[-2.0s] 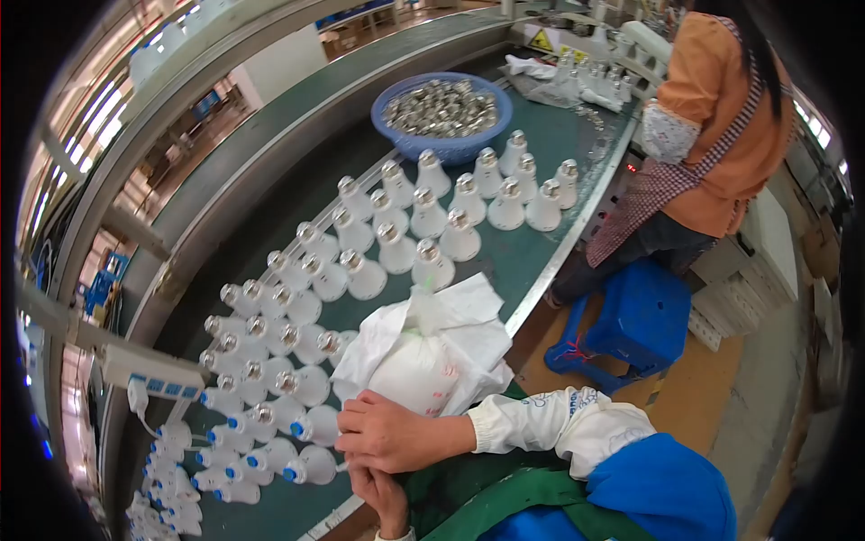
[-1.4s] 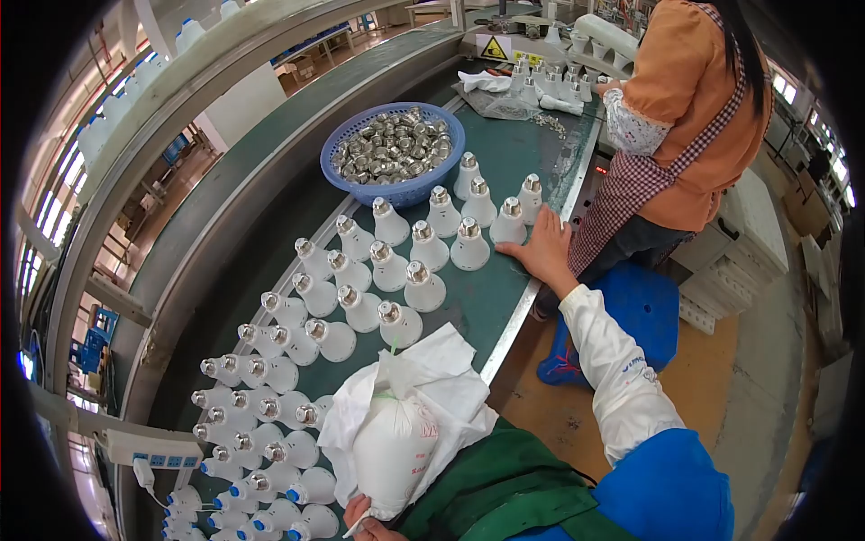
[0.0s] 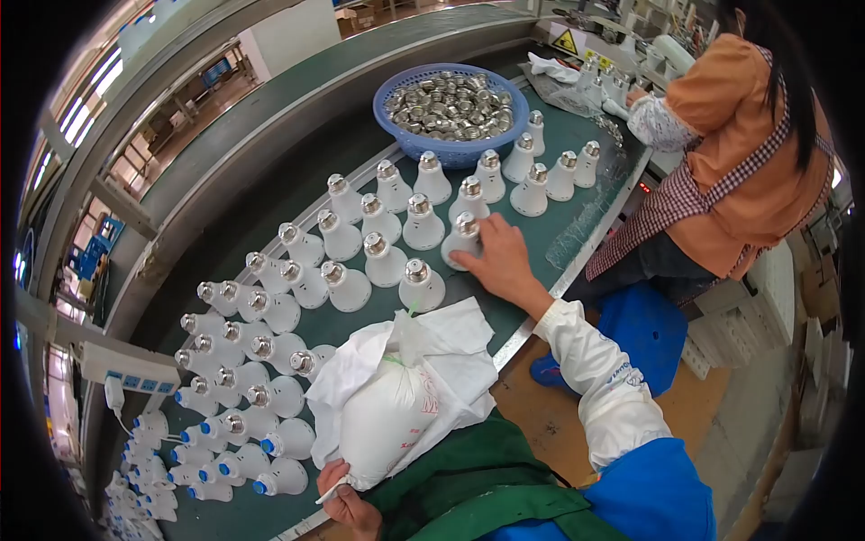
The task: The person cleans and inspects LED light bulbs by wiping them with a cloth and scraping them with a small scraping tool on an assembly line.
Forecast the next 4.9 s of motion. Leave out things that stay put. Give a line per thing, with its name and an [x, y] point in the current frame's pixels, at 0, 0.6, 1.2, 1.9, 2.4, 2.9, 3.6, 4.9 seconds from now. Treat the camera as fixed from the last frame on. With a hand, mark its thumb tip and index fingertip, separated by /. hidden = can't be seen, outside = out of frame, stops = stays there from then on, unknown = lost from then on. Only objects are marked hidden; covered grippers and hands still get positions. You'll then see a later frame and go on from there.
white piping bag with nozzle and cloth wrap: [389, 410] [386, 415] [384, 416] [380, 418] [370, 425] [362, 426] stops
white bulb with silver screw base: [462, 243] [489, 209] [489, 209] [489, 209] hidden hidden hidden hidden
white bulb with silver screw base: [420, 287] [421, 283] [462, 224] [466, 223] hidden hidden hidden hidden
white bulb with silver screw base: [314, 362] [314, 362] [314, 362] [314, 362] [314, 362] [352, 275] [306, 308] hidden
white bulb with silver screw base: [277, 394] [277, 394] [277, 394] [277, 394] [277, 394] [277, 394] [280, 396] [303, 332]
right hand: [455, 259]/[471, 229] [415, 302]/[419, 262] [405, 275]/[392, 256] [377, 259]/[352, 252] [320, 358]/[290, 340] [353, 276]/[338, 254] [285, 395]/[263, 389] [318, 297]/[307, 267]

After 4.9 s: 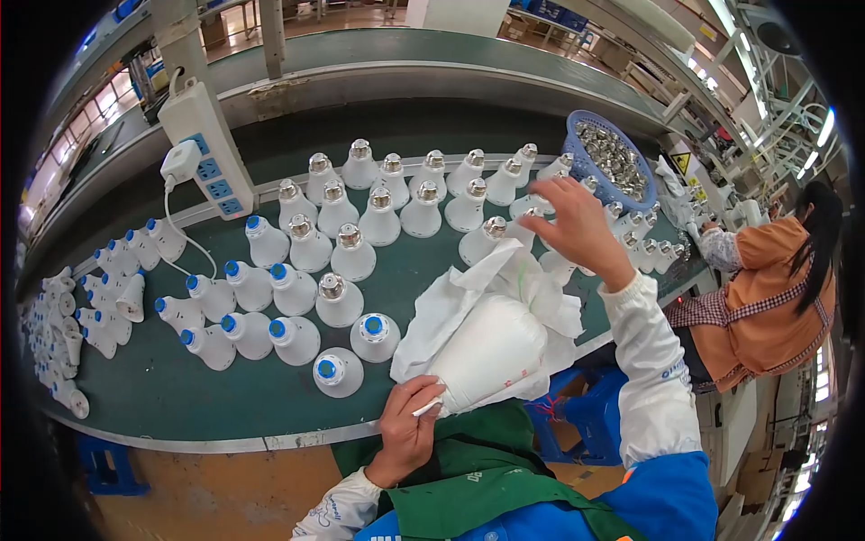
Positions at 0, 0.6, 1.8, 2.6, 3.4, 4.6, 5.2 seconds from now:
white piping bag with nozzle and cloth wrap: [492, 346] [476, 355] [512, 342] [518, 335] [488, 343] [491, 341] [508, 341]
white bulb with blue tip: [166, 238] [166, 238] [166, 238] [166, 238] [166, 238] [216, 418] [361, 367]
left hand: [437, 400]/[441, 386] [436, 404]/[436, 385] [446, 387]/[448, 372] [453, 366]/[456, 343] [401, 428]/[394, 423] [212, 418]/[185, 393] [375, 386]/[343, 349]
right hand: [524, 225]/[532, 198] [389, 249]/[374, 239] [450, 407]/[438, 369] [437, 395]/[434, 374] [419, 386]/[419, 377] [423, 383]/[420, 384] [427, 400]/[433, 394]

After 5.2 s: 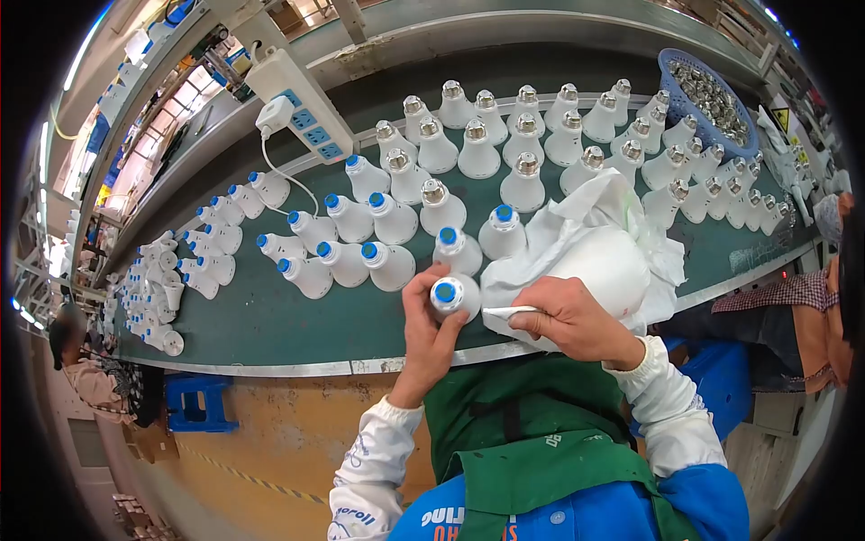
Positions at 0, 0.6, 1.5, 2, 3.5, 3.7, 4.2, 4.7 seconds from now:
left hand: [464, 312]/[435, 272] [475, 316]/[442, 281] [478, 319]/[452, 290] [483, 320]/[454, 291] [470, 321]/[452, 273] [473, 321]/[457, 275] [470, 317]/[457, 272] [474, 316]/[458, 266]
right hand: [510, 322]/[519, 320] [499, 318]/[501, 306] [487, 328]/[499, 322] [489, 324]/[496, 318] [486, 317]/[499, 317] [485, 315]/[498, 315] stops

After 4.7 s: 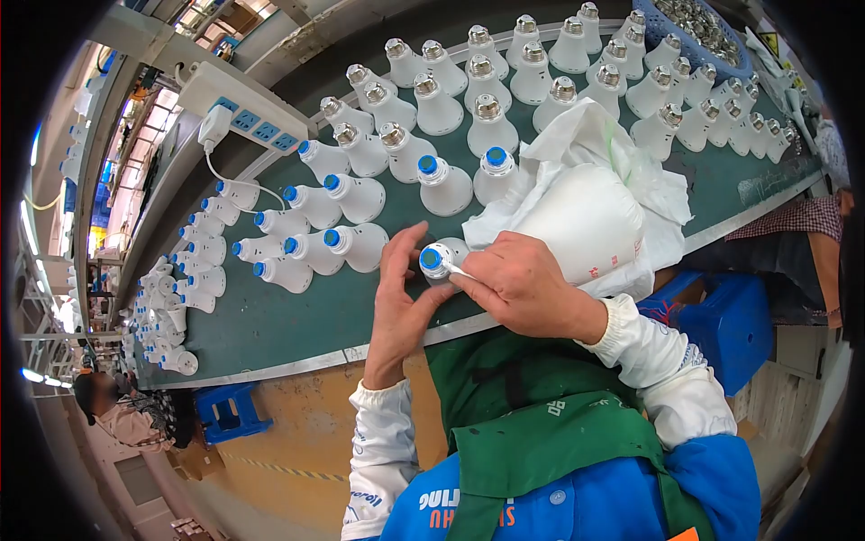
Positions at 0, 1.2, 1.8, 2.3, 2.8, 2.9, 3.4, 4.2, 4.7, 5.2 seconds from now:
white piping bag with nozzle and cloth wrap: [581, 223] [583, 221] [548, 217] [541, 208] [560, 222] [567, 224] [588, 229] stops
white bulb with blue tip: [441, 260] [444, 254] [419, 223] stops
white bulb with blue tip: [239, 193] [239, 193] [239, 193] [242, 193] [274, 293] [374, 303] [453, 277] [448, 276] stops
left hand: [452, 288]/[426, 236] [459, 273]/[432, 237] [291, 285]/[258, 276] [239, 190]/[228, 187] [266, 305]/[227, 286] [373, 310]/[333, 286] [462, 292]/[439, 257] [470, 292]/[444, 250] [462, 295]/[436, 256] [464, 300]/[437, 254]
right hand: [461, 281]/[477, 281] [460, 291]/[479, 288] [465, 283]/[467, 280] [463, 282]/[468, 278] [464, 280]/[469, 274] [468, 279]/[473, 274] [475, 311]/[484, 306] [469, 297]/[490, 298] stops

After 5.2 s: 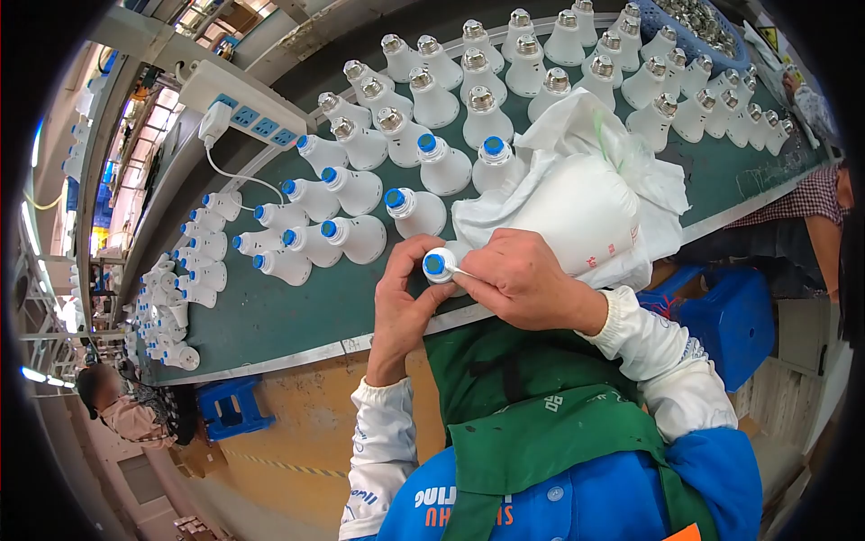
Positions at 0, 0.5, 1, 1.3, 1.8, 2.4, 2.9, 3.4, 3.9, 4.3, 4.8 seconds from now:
white piping bag with nozzle and cloth wrap: [578, 211] [580, 210] [580, 210] [580, 210] [582, 211] [580, 210] [580, 214] [559, 214] [535, 216] [532, 216] [527, 212]
white bulb with blue tip: [442, 264] [441, 264] [441, 265] [442, 264] [442, 263] [442, 265] [450, 262] [335, 289] [355, 229] [368, 240] [368, 240]
white bulb with blue tip: [257, 243] [257, 243] [257, 243] [257, 243] [257, 243] [257, 243] [257, 243] [257, 243] [257, 243] [257, 243] [260, 213]
white bulb with blue tip: [284, 265] [284, 265] [284, 265] [284, 265] [284, 265] [284, 265] [284, 265] [284, 265] [284, 265] [284, 265] [292, 220]
white bulb with blue tip: [355, 237] [355, 237] [355, 237] [355, 237] [355, 237] [355, 237] [355, 237] [355, 237] [395, 206] [402, 200] [402, 200]
left hand: [459, 289]/[432, 243] [460, 294]/[438, 243] [460, 293]/[436, 239] [460, 291]/[435, 244] [461, 288]/[435, 240] [465, 285]/[438, 249] [469, 271]/[437, 252] [349, 290]/[312, 285] [367, 231]/[332, 221] [244, 286]/[246, 285] [233, 229]/[244, 219]

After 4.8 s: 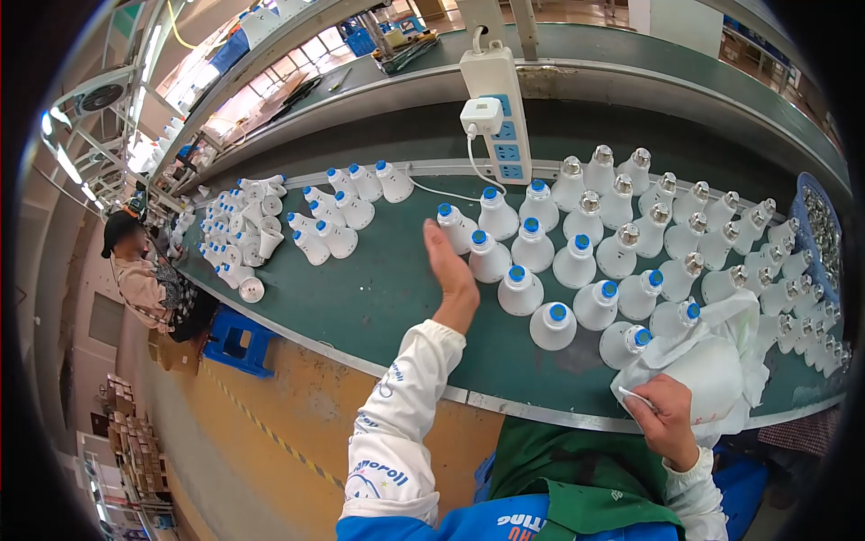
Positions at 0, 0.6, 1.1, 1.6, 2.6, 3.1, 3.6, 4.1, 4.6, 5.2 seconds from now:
white piping bag with nozzle and cloth wrap: [700, 376] [708, 372] [713, 385] [714, 391] [717, 387] stops
white bulb with blue tip: [393, 181] [387, 184] [577, 384] [602, 386] stops
left hand: [422, 223]/[424, 216] [387, 173]/[373, 176] [571, 389]/[571, 358] [604, 399]/[602, 370] [605, 406]/[607, 364] [604, 411]/[611, 368] stops
right hand: [626, 403]/[630, 399] [622, 404]/[629, 396] [629, 407]/[633, 403] [624, 416]/[628, 413] [632, 405]/[641, 413] stops

